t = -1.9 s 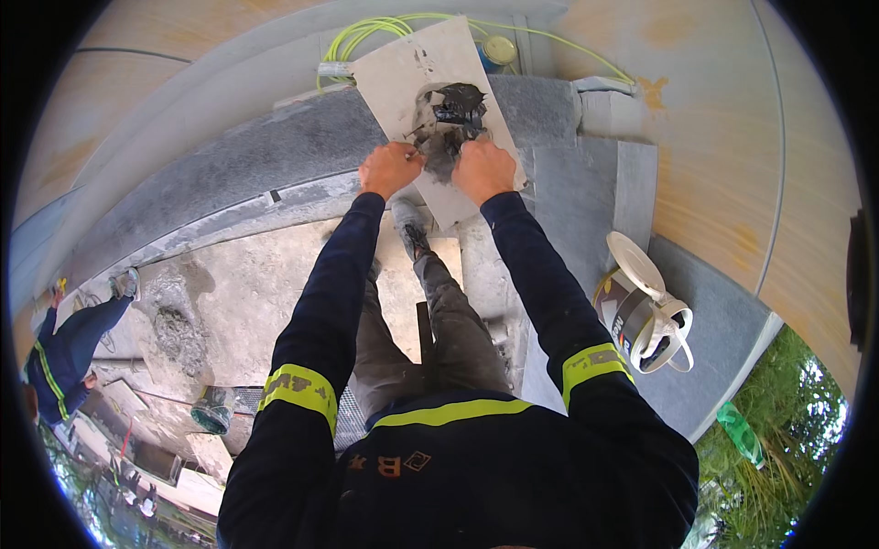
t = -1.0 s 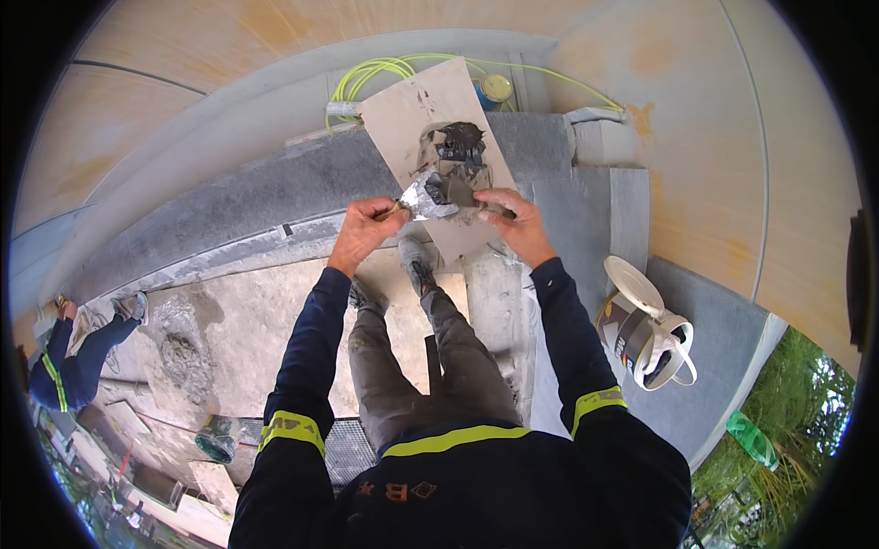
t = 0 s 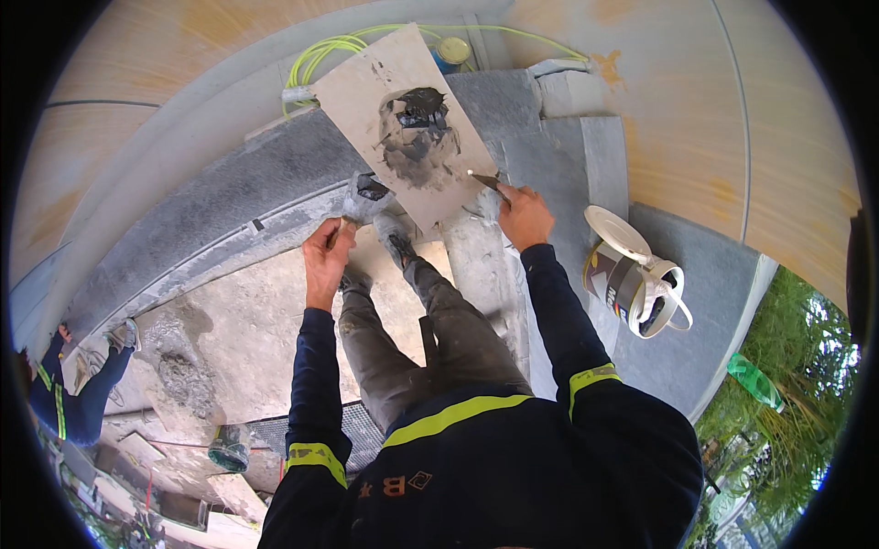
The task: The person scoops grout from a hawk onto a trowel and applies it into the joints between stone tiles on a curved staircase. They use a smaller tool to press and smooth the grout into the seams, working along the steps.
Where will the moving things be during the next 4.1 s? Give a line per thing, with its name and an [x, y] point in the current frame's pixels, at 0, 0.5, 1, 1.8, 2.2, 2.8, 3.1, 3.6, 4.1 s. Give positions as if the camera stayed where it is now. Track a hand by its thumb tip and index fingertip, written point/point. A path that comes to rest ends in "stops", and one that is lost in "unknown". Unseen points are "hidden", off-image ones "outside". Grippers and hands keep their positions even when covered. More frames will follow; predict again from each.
wide putty knife with wooden handle: [354, 210] [360, 209] [365, 210] [279, 309] [163, 398] [171, 480] [182, 522] [148, 498] [125, 482]
tapered putty knife with dark-stained handle: [492, 184] [492, 180] [489, 188] [390, 195] [186, 368] [129, 491] [148, 523] [102, 471] [100, 490]
left hand: [349, 227]/[352, 230] [355, 227]/[357, 230] [358, 225]/[361, 223] [283, 334]/[291, 334] [194, 421]/[191, 395] [190, 493]/[185, 481] [190, 529]/[182, 517] [157, 506]/[153, 495] [131, 488]/[130, 479]
right hand: [506, 203]/[500, 188] [504, 197]/[498, 182] [499, 206]/[493, 189] [432, 201]/[398, 184] [213, 388]/[201, 351] [132, 492]/[124, 488] [144, 514]/[144, 527] [99, 464]/[98, 470] [94, 484]/[96, 490]

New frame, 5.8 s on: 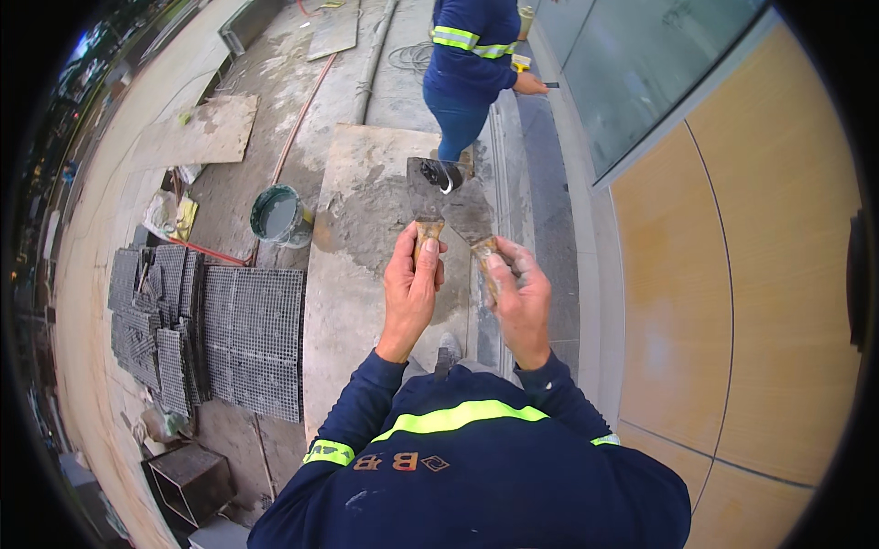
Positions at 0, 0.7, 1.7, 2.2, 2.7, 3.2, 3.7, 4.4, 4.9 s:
wide putty knife with wooden handle: [430, 209] [410, 252] [435, 287] [431, 289] [434, 290] [425, 293] [415, 299] [408, 289] [427, 243]
tapered putty knife with dark-stained handle: [478, 237] [518, 226] [505, 265] [500, 264] [497, 266] [484, 274] [480, 271] [516, 252] [499, 281]
left hand: [428, 243]/[429, 222] [404, 271]/[409, 265] [421, 299]/[428, 300] [419, 299]/[425, 302] [418, 303]/[426, 302] [408, 311]/[419, 306] [404, 317]/[411, 315] [402, 295]/[412, 295] [423, 276]/[426, 267]
right hand: [496, 261]/[495, 243] [530, 249]/[520, 228] [510, 282]/[513, 256] [508, 276]/[510, 254] [508, 281]/[512, 261] [507, 284]/[502, 271] [509, 281]/[499, 273] [523, 272]/[522, 254] [505, 298]/[503, 278]

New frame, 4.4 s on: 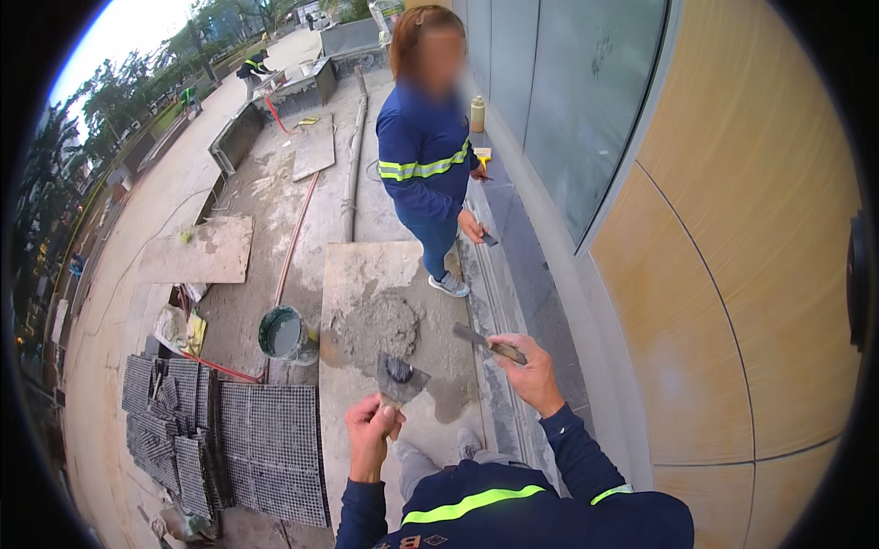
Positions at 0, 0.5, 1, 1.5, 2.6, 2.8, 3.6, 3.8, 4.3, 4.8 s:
wide putty knife with wooden handle: [394, 393] [405, 352] [418, 375] [424, 379] [253, 284] [237, 263] [255, 170] [261, 144] [255, 123] [230, 116]
tapered putty knife with dark-stained handle: [488, 344] [474, 373] [468, 356] [486, 364] [258, 246] [243, 224] [259, 143] [266, 118] [269, 105] [238, 112]
left hand: [390, 398]/[400, 397] [405, 380]/[409, 372] [415, 391]/[418, 384] [417, 391]/[426, 393] [249, 294]/[255, 294] [233, 272]/[239, 274] [251, 174]/[255, 179] [257, 147]/[261, 150] [250, 126]/[254, 127] [231, 118]/[233, 119]
right hand: [499, 360]/[493, 345] [480, 387]/[478, 370] [478, 385]/[480, 358] [510, 376]/[501, 363] [279, 243]/[262, 239] [260, 223]/[246, 221] [270, 141]/[262, 142] [276, 115]/[268, 117] [276, 104]/[270, 102] [239, 113]/[242, 113]

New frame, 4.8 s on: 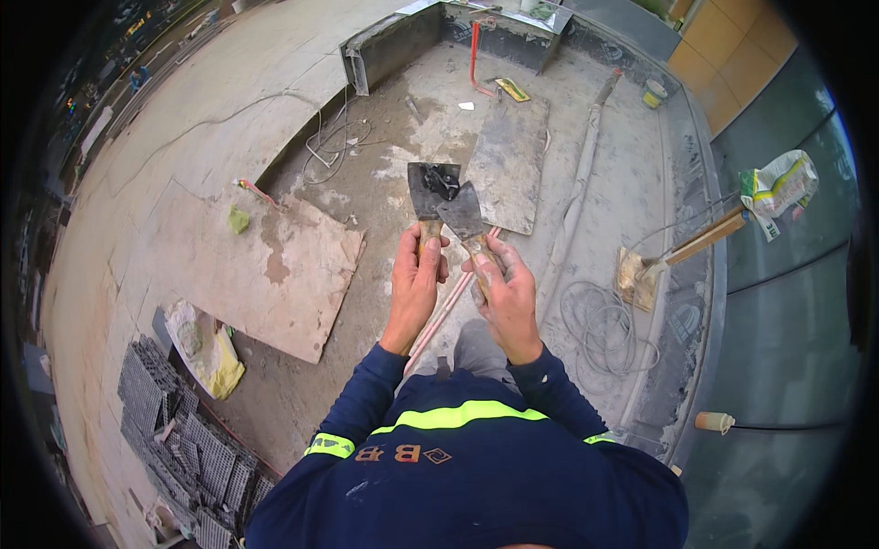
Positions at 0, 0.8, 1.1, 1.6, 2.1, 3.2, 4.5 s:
wide putty knife with wooden handle: [430, 209] [346, 59] [301, 52] [259, 32] [261, 7] outside outside
tapered putty knife with dark-stained handle: [471, 231] [371, 35] [326, 20] [269, 11] outside outside outside
left hand: [433, 242]/[436, 232] [338, 65]/[345, 64] [296, 56]/[300, 56] [256, 34]/[258, 37] [257, 9]/[259, 11] outside outside
right hand: [480, 261]/[480, 239] [388, 38]/[376, 28] [340, 19]/[328, 16] [279, 7]/[271, 8] outside outside outside

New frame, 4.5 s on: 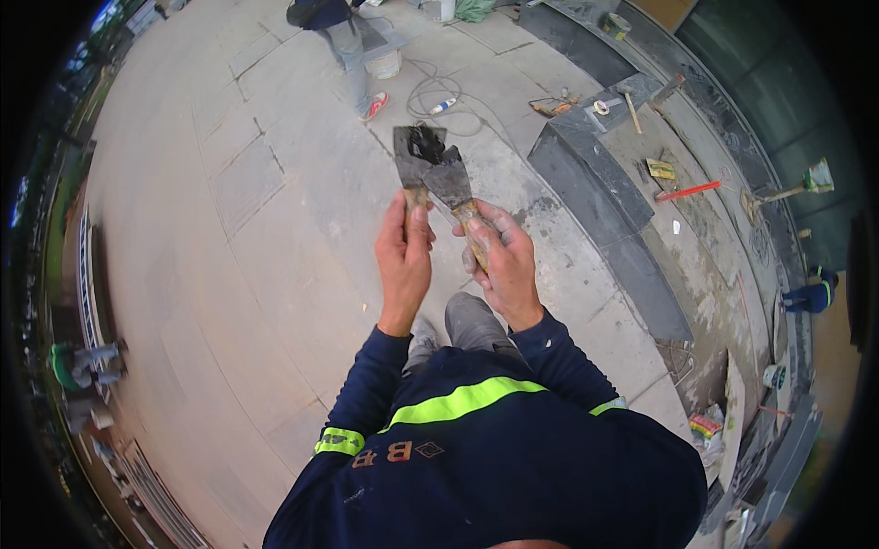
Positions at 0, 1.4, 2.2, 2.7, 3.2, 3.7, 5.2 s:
wide putty knife with wooden handle: [413, 176] [504, 76] [488, 56] [491, 33] [517, 27] [492, 27] [508, 36]
tapered putty knife with dark-stained handle: [460, 200] [553, 63] [510, 37] [532, 53] [513, 34] [511, 22] [524, 10]
left hand: [423, 215]/[419, 194] [486, 72]/[493, 79] [471, 50]/[476, 60] [476, 25]/[488, 38] [492, 27]/[509, 32] [475, 17]/[487, 28] [485, 31]/[499, 38]
right hand: [477, 224]/[469, 203] [556, 82]/[556, 62] [500, 50]/[504, 38] [515, 61]/[535, 55] [494, 33]/[514, 45] [504, 35]/[516, 19] [520, 20]/[523, 7]

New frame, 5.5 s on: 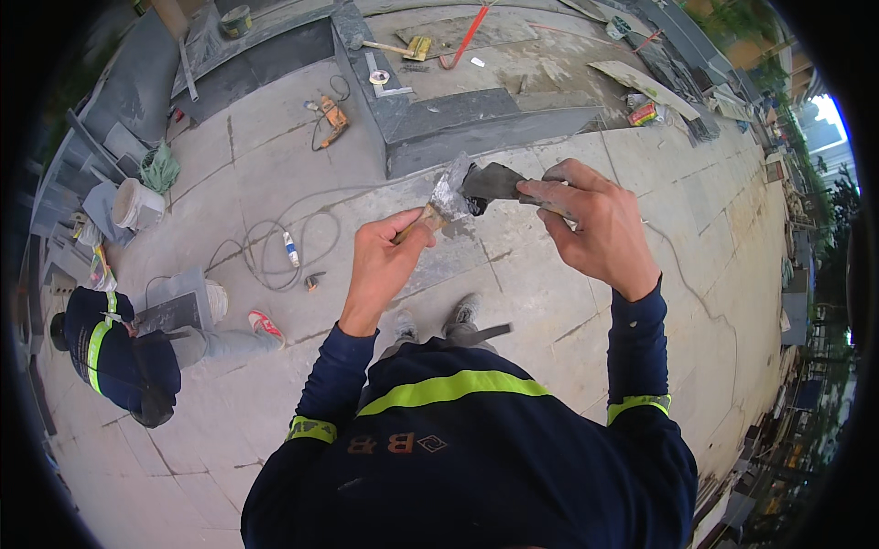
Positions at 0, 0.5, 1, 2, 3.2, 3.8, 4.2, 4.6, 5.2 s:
wide putty knife with wooden handle: [442, 206] [454, 206] [465, 151] [452, 180] [438, 205] [416, 160] [437, 162] [433, 190] [412, 175]
tapered putty knife with dark-stained handle: [514, 187] [533, 173] [518, 187] [556, 176] [508, 180] [548, 170] [481, 188] [521, 174] [459, 200]
left hand: [424, 226]/[426, 210] [427, 217]/[444, 218] [443, 170]/[455, 172] [441, 208]/[439, 192] [421, 224]/[426, 217] [402, 197]/[419, 189] [435, 201]/[435, 177] [410, 213]/[420, 200] [388, 186]/[417, 196]
right hand: [554, 213]/[530, 187] [553, 199]/[547, 168] [539, 216]/[523, 191] [564, 207]/[559, 172] [551, 194]/[525, 176] [548, 197]/[548, 170] [494, 211]/[487, 190] [540, 204]/[540, 172] [494, 222]/[472, 203]

